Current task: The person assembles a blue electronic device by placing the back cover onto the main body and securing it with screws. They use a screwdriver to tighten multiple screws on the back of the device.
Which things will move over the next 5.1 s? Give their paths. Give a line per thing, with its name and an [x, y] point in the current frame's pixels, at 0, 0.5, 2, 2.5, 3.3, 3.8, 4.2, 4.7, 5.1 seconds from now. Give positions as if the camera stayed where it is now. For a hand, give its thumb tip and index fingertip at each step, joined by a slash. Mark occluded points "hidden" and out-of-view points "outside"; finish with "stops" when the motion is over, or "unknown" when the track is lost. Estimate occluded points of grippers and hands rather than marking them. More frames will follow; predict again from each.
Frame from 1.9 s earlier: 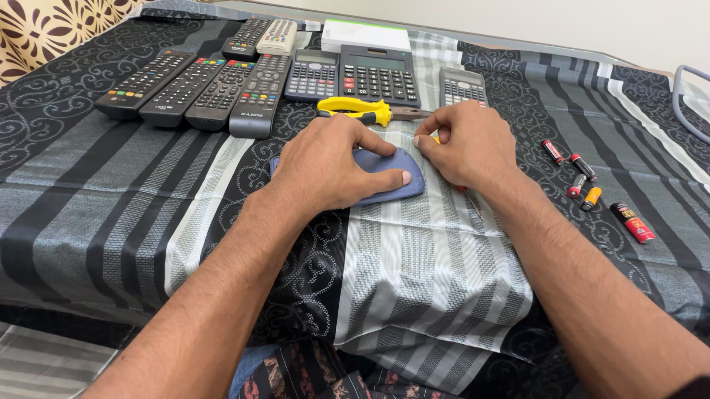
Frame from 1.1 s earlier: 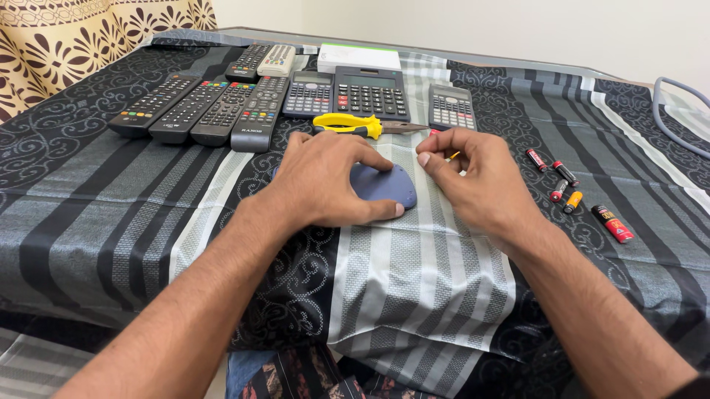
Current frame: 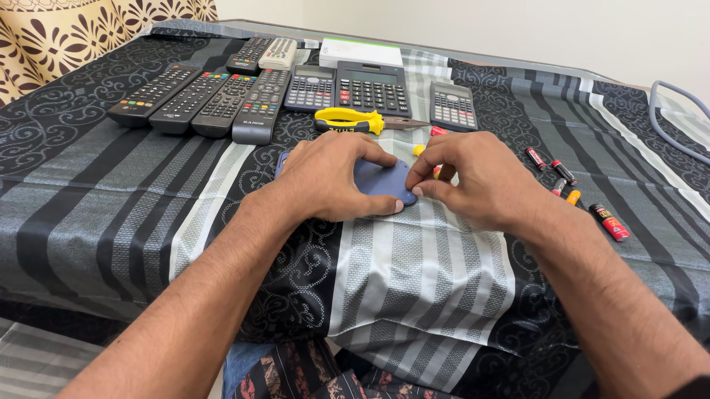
blue calculator with back cover: [369, 180] [370, 179] [371, 171] [347, 172] [371, 168] stops
left hand: [396, 212]/[388, 167] [397, 212]/[389, 166] [398, 201]/[392, 158] [421, 153]/[411, 146] [408, 181]/[402, 156] [404, 186]/[396, 165] stops
right hand: [416, 194]/[414, 184] [424, 191]/[413, 176] [421, 199]/[430, 197] [422, 132]/[424, 164] [420, 168]/[420, 160] [421, 178]/[416, 166] stops

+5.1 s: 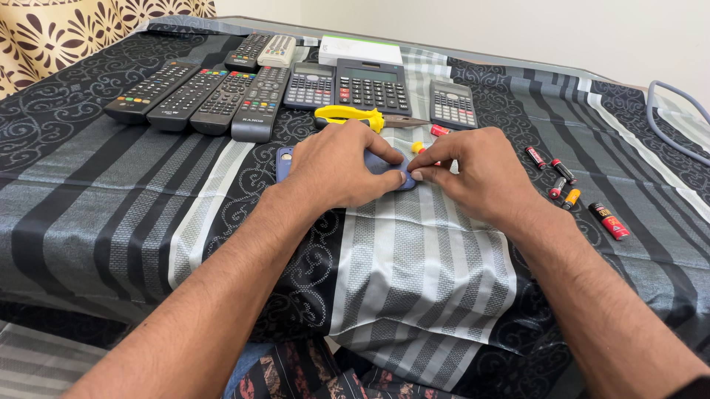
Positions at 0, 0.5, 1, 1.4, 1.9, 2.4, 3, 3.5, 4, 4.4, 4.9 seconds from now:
blue calculator with back cover: [367, 167] [368, 168] [368, 166] [368, 168] [367, 167] [367, 167] [348, 167] stops
red and yellow screwdriver: [436, 164] [433, 163] [449, 115] [444, 113] [441, 113] [437, 113] [434, 110] [432, 109] [438, 112] [429, 109] [428, 108]
right hand: [418, 177]/[414, 165] [432, 167]/[451, 147] [442, 120]/[444, 119] [435, 120]/[437, 110] [433, 118]/[436, 111] [424, 121]/[437, 111] [406, 119]/[429, 116] [428, 112]/[416, 86] [412, 117]/[444, 110] [409, 124]/[430, 114] [424, 118]/[414, 98]

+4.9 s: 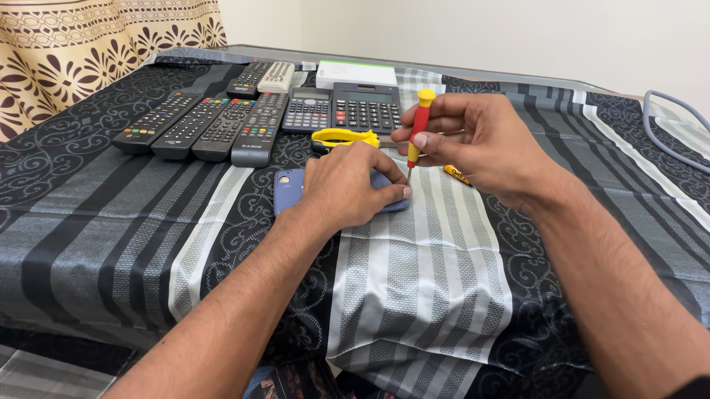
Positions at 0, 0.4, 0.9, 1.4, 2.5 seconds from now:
right hand: [417, 140]/[407, 120] [399, 142]/[428, 131] [423, 132]/[414, 106] [415, 135]/[426, 124] [420, 134]/[409, 117]

